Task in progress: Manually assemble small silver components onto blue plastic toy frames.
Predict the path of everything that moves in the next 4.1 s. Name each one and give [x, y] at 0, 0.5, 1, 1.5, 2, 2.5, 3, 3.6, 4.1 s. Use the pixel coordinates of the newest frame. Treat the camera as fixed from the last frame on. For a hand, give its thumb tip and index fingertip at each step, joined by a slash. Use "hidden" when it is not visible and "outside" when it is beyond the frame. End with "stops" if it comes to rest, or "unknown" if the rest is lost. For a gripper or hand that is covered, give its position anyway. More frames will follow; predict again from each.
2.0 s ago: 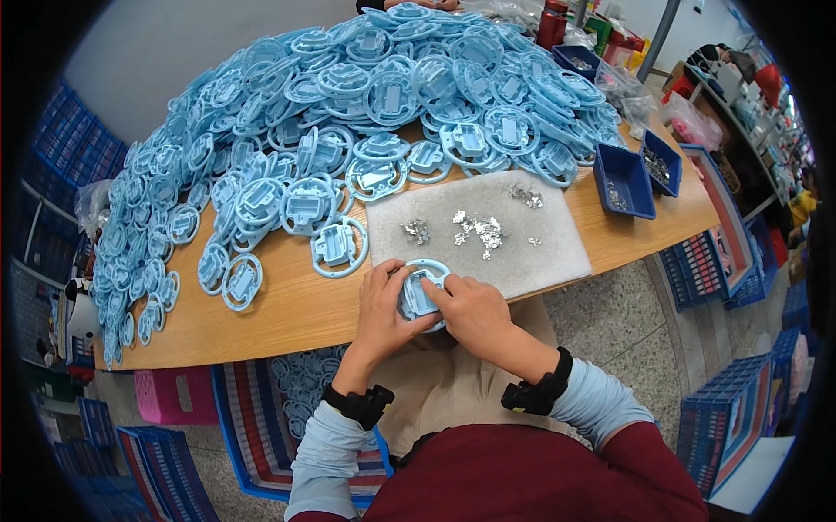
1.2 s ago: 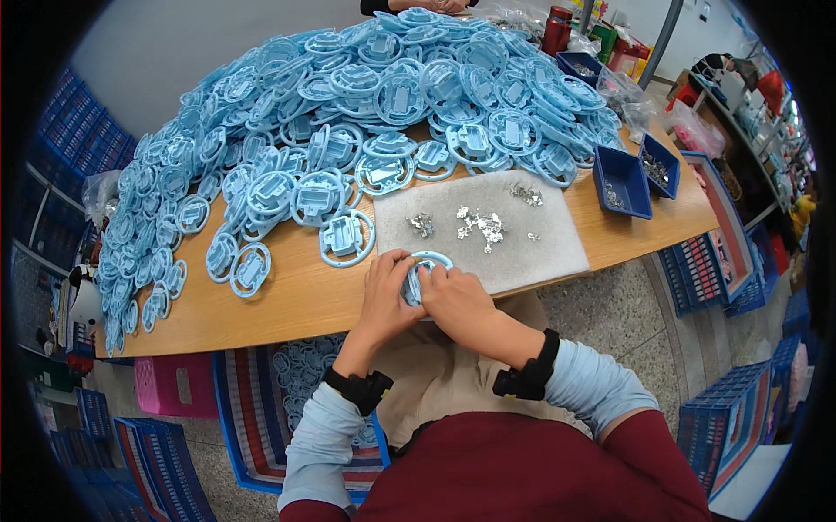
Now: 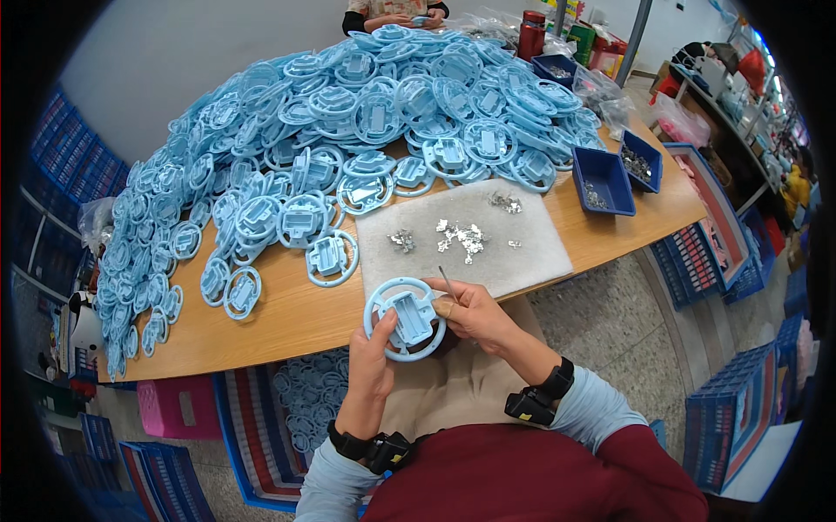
light blue round plastic toy frame: [405, 318] [422, 318] [465, 309] [465, 322] [464, 328] [445, 342] [407, 303] [401, 309] [406, 302]
thin metal hand tool: [447, 282] [457, 286] [460, 360] [450, 333] [440, 307] [431, 282] [481, 255] [440, 272] [447, 284]
left hand: [390, 313]/[395, 303] [405, 320]/[411, 319] [426, 308]/[410, 277] [446, 300]/[456, 290] [451, 314]/[458, 304] [420, 314]/[412, 273] [409, 311]/[407, 289] [393, 313]/[385, 301] [398, 306]/[393, 289]
right hand: [434, 303]/[420, 286] [444, 301]/[430, 280] [446, 291]/[421, 307] [458, 288]/[427, 317] [452, 291]/[427, 317] [428, 298]/[418, 309] [479, 261]/[475, 254] [458, 274]/[463, 271] [468, 279]/[458, 272]

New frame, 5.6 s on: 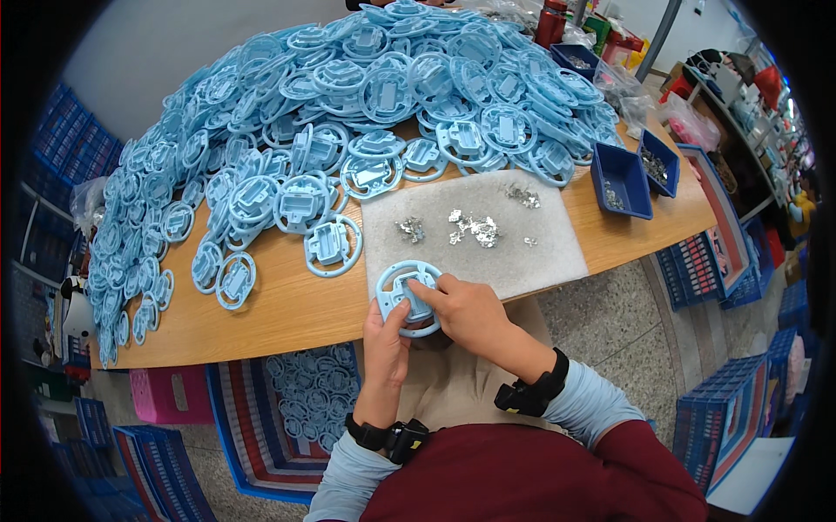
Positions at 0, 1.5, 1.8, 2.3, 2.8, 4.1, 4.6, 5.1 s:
thin metal hand tool: hidden [439, 265] [444, 267] [450, 270] hidden [515, 240] stops
left hand: [403, 302]/[399, 283] [393, 294]/[401, 282] [398, 286]/[410, 286] [405, 282]/[414, 279] [400, 285]/[409, 279] [393, 279]/[401, 276] stops
right hand: [436, 304]/[411, 284] [437, 284]/[430, 259] [446, 287]/[434, 259] [448, 289]/[437, 263] [444, 294]/[431, 269] [517, 250]/[516, 243] [509, 257]/[505, 251] [512, 256]/[508, 241]

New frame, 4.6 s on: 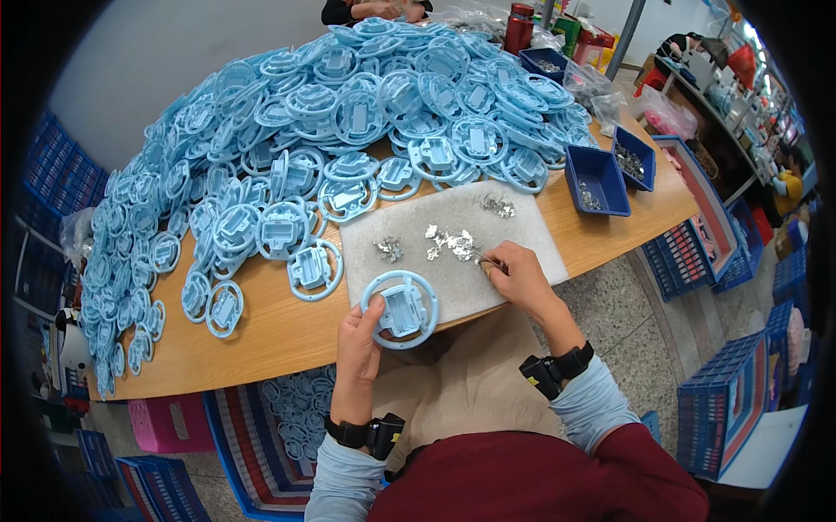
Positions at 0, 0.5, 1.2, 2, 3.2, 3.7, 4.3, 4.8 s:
thin metal hand tool: [487, 260] [491, 254] [502, 218] [486, 232] [491, 252] [491, 252] [497, 241] [518, 229]
right hand: [489, 267]/[485, 262] [492, 266]/[487, 252] [502, 225]/[501, 213] [481, 247]/[480, 242] [488, 264]/[487, 252] [490, 271]/[486, 254] [497, 252]/[497, 248] [512, 238]/[508, 226]

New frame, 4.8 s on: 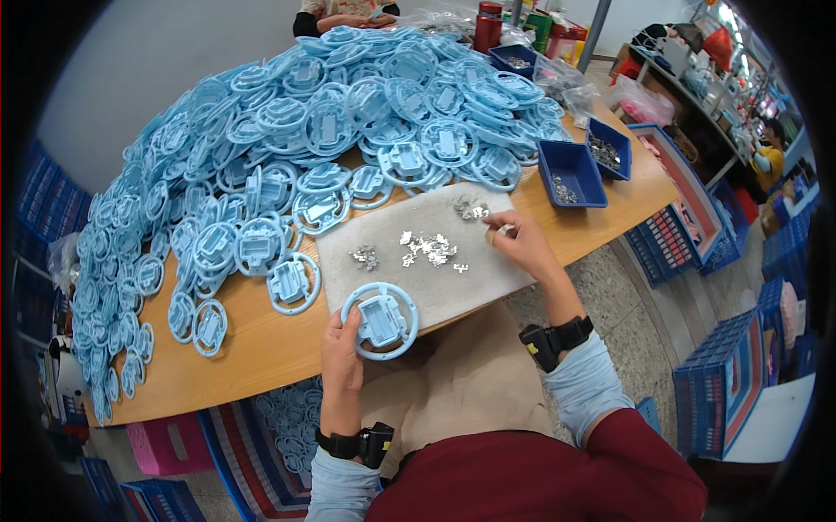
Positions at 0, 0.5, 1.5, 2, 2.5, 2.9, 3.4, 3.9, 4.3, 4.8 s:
light blue round plastic toy frame: [380, 321] [381, 321] [383, 321] [382, 320] [383, 322] [383, 323] [387, 319] [353, 376] [322, 425] hidden
thin metal hand tool: [495, 228] [494, 206] [479, 233] [398, 302] [395, 304] [399, 294] [404, 281] [368, 353] [343, 405] [378, 345]
left hand: [353, 307]/[360, 302] [355, 307]/[361, 301] [357, 309]/[363, 304] [362, 308]/[367, 302] [365, 307]/[369, 301] [367, 309]/[370, 303] [367, 307]/[369, 299] [339, 366]/[351, 353] [305, 419]/[311, 413] [234, 371]/[210, 361]
right hand: [489, 238]/[485, 226] [495, 217]/[494, 210] [481, 248]/[482, 245] [392, 305]/[388, 296] [391, 310]/[388, 299] [395, 321]/[386, 305] [397, 307]/[397, 279] [359, 371]/[350, 339] [344, 413]/[321, 388] [386, 350]/[371, 340]

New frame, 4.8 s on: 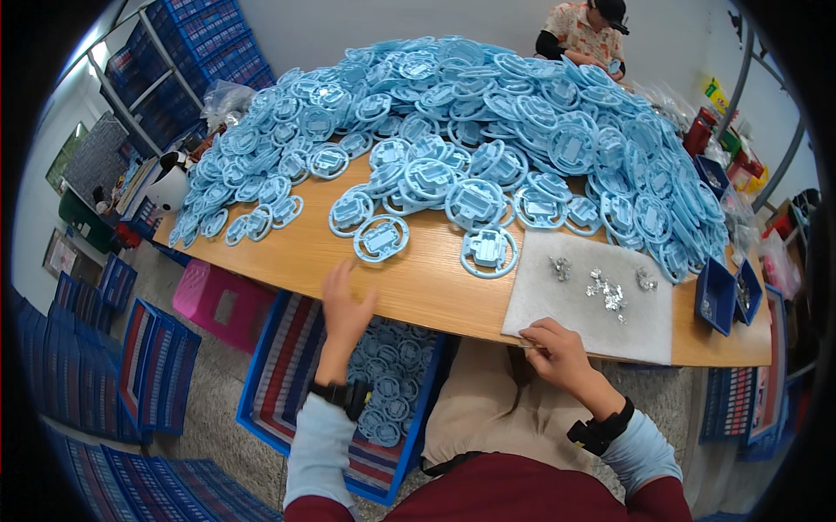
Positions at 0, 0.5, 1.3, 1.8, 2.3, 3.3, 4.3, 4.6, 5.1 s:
thin metal hand tool: [526, 342] [530, 340] [529, 348] [512, 349] hidden hidden [420, 298] [418, 294] [420, 290]
light blue round plastic toy frame: [380, 239] [406, 251] [422, 260] [422, 260] [422, 260] [394, 315] [429, 269] stops
light blue round plastic toy frame: hidden hidden hidden hidden hidden hidden hidden [323, 139] [414, 197]
left hand: [370, 288]/[352, 265] [391, 247]/[396, 249] [445, 174]/[423, 152] [378, 199]/[358, 178] [271, 194]/[254, 191] [359, 173]/[336, 166] [354, 174]/[339, 159] [341, 154]/[332, 152] [408, 161]/[404, 165]
right hand: [529, 349]/[525, 335] [537, 343]/[532, 328] [534, 348]/[532, 332] [517, 352]/[509, 326] [495, 355]/[487, 328] [412, 362]/[386, 337] [429, 304]/[419, 270] [428, 299]/[418, 267] [428, 293]/[419, 267]

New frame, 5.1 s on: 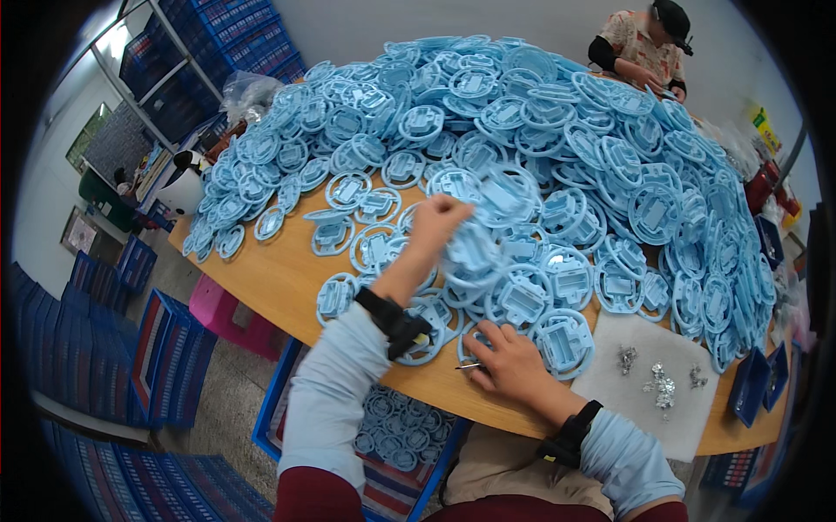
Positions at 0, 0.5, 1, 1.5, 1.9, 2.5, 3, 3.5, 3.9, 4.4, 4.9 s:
thin metal hand tool: [468, 367] [465, 365] [470, 367] [467, 369] [469, 370] [467, 367] [462, 367] [608, 415] [646, 378] [599, 408] [606, 388]
light blue round plastic toy frame: [376, 248] [368, 250] [504, 248] [504, 250] [504, 250] [504, 250] hidden hidden hidden hidden hidden
light blue round plastic toy frame: [327, 214] [327, 214] [327, 214] [321, 197] [426, 244] [426, 244] hidden hidden hidden hidden hidden
light blue round plastic toy frame: [378, 206] [378, 206] [378, 206] [378, 206] [378, 206] [376, 182] [445, 301] [535, 439] [542, 399] [538, 402] [551, 413]
left hand: [466, 205]/[459, 208] [365, 231]/[349, 225] [483, 238]/[475, 208] [321, 216]/[316, 209] [375, 199]/[360, 185] [358, 184]/[358, 180] [420, 314]/[424, 284] [533, 445]/[540, 415] [552, 405]/[551, 383] [553, 402]/[548, 390] [568, 408]/[564, 390]
right hand: [476, 370]/[470, 342] [471, 367]/[468, 341] [478, 369]/[472, 340] [474, 371]/[468, 342] [476, 373]/[468, 344] [475, 373]/[471, 344] [473, 367]/[466, 338] [572, 439]/[564, 423] [637, 385]/[642, 364] [614, 403]/[611, 384] [610, 392]/[611, 380]

